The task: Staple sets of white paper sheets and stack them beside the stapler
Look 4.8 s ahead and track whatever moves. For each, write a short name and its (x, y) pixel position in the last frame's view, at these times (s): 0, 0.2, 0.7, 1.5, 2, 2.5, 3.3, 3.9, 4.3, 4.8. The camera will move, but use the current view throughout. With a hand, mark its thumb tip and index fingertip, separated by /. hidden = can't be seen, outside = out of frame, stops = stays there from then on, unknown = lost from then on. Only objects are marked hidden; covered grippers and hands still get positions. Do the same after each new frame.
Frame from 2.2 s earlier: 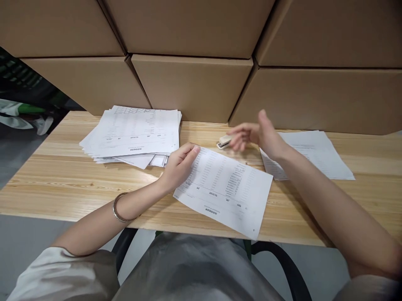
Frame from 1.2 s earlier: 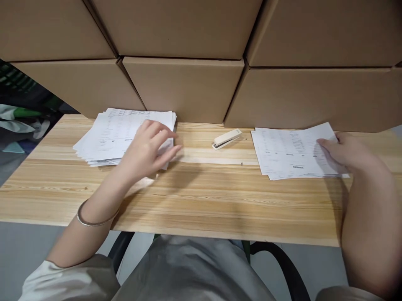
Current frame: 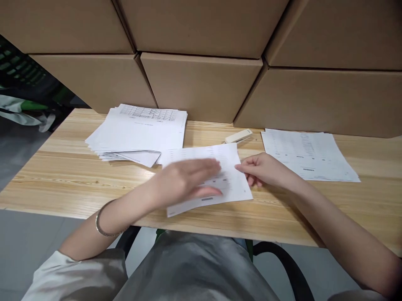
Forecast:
white paper set with printed grid: (206, 176) (223, 176) (226, 176) (230, 178) (236, 175) (233, 174) (243, 174) (255, 152) (256, 152) (247, 170)
left hand: (217, 195)/(224, 172) (180, 154)/(178, 128) (168, 155)/(171, 137) (238, 220)/(245, 210) (215, 182)/(216, 165) (216, 187)/(213, 165) (210, 165)/(197, 137) (208, 160)/(216, 157) (210, 159)/(216, 159) (210, 159)/(211, 169)
right hand: (232, 170)/(243, 177) (253, 178)/(267, 187) (251, 172)/(273, 191) (246, 174)/(257, 178) (250, 165)/(266, 169) (259, 151)/(260, 150) (273, 160)/(277, 160) unknown

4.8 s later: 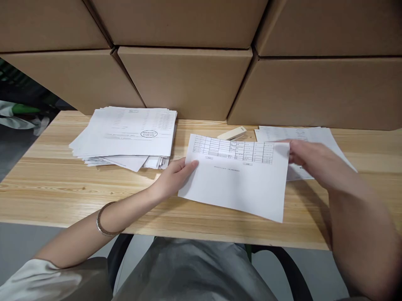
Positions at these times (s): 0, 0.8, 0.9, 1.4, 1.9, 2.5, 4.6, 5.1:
cream stapler: (232, 133) (228, 130) (233, 127) (221, 155) (218, 160) hidden (236, 146) (236, 146)
white paper set with printed grid: (236, 174) (224, 217) (223, 217) (217, 227) (217, 230) (218, 229) (296, 157) (304, 155)
left hand: (200, 161)/(203, 171) (206, 177)/(207, 186) (206, 177)/(207, 186) (205, 183)/(199, 193) (205, 184)/(200, 191) (207, 184)/(202, 192) (203, 165)/(203, 160) (157, 158)/(153, 120)
right hand: (279, 146)/(265, 151) (223, 139)/(224, 123) (226, 135)/(225, 116) (213, 142)/(219, 155) (205, 152)/(222, 164) (206, 151)/(218, 163) (318, 142)/(310, 141) unknown

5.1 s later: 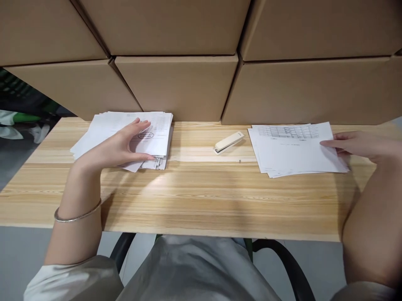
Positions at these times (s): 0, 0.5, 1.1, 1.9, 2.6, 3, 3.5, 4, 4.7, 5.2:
cream stapler: (229, 142) (229, 142) (229, 142) (229, 142) hidden hidden hidden hidden (223, 145) (220, 139)
white paper set with oval stamp: (126, 134) (125, 135) (196, 162) (223, 167) (217, 162) (237, 147) (232, 146) (235, 161) (221, 193) (220, 194)
left hand: (154, 159)/(150, 122) (147, 153)/(153, 136) (209, 200)/(229, 186) unknown

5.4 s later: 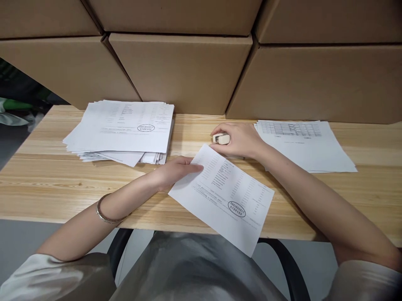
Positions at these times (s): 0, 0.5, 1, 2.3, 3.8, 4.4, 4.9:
cream stapler: (222, 139) (215, 148) (214, 151) (206, 152) (225, 134) stops
white paper set with oval stamp: (223, 196) (220, 210) (220, 210) (216, 211) (221, 169) (316, 144) (304, 146)
left hand: (206, 168)/(209, 172) (208, 173)/(203, 182) (208, 172)/(202, 181) (215, 161)/(197, 165) (184, 134)/(186, 141) (173, 147)/(174, 119) (144, 153)/(144, 128)
right hand: (212, 144)/(214, 137) (204, 136)/(213, 149) (206, 141)/(209, 150) (200, 138)/(210, 150) (246, 139)/(229, 146) (329, 127)/(325, 119) (316, 136)/(326, 133)

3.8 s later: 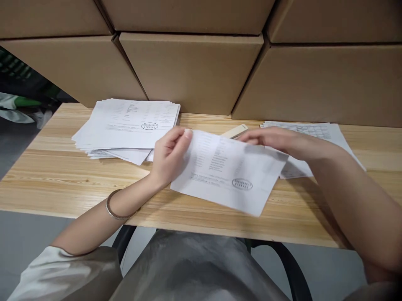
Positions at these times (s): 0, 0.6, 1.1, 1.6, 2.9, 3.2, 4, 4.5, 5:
white paper set with oval stamp: (227, 170) (326, 148) (313, 149) (321, 151) stops
white paper set with oval stamp: (130, 125) (130, 125) (127, 125) (127, 124) hidden (238, 168) (227, 150) (243, 143) (241, 138)
left hand: (190, 134)/(192, 141) (179, 147)/(180, 119) (150, 152)/(150, 126) (149, 124)/(148, 131) (170, 143)/(172, 133) (156, 119)/(156, 129) (233, 193)/(251, 178) (201, 148)/(200, 132) (202, 144)/(203, 141)
right hand: (254, 140)/(234, 147) (339, 130)/(335, 121) (324, 139)/(335, 135) (340, 108)/(330, 120) unknown

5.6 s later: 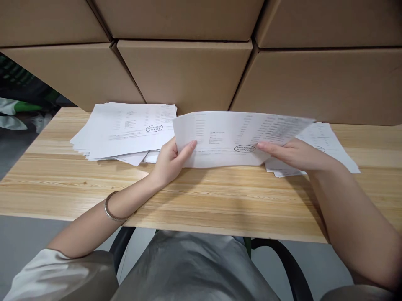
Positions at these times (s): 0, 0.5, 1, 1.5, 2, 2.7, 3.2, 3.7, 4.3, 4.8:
cream stapler: hidden hidden hidden hidden (223, 137) (221, 138) (218, 151) hidden hidden (226, 149)
white paper set with oval stamp: (236, 139) (236, 153) (235, 153) (233, 155) (226, 190) (221, 207) (216, 215) (215, 220) (216, 219) (216, 212)
left hand: (196, 142)/(197, 142) (203, 150)/(203, 151) (200, 148)/(204, 149) (199, 144)/(205, 146) (212, 164)/(214, 170) (212, 171)/(213, 178) (211, 175)/(209, 181) (211, 178)/(206, 184) (220, 170)/(199, 167) (218, 168)/(214, 170)
right hand: (254, 145)/(244, 139) (266, 135)/(253, 138) (264, 136)/(250, 141) (266, 134)/(254, 144) (229, 143)/(218, 131) (218, 146)/(214, 140) (207, 138)/(220, 154) (204, 149)/(220, 160) (206, 148)/(216, 159) (216, 129)/(226, 142)

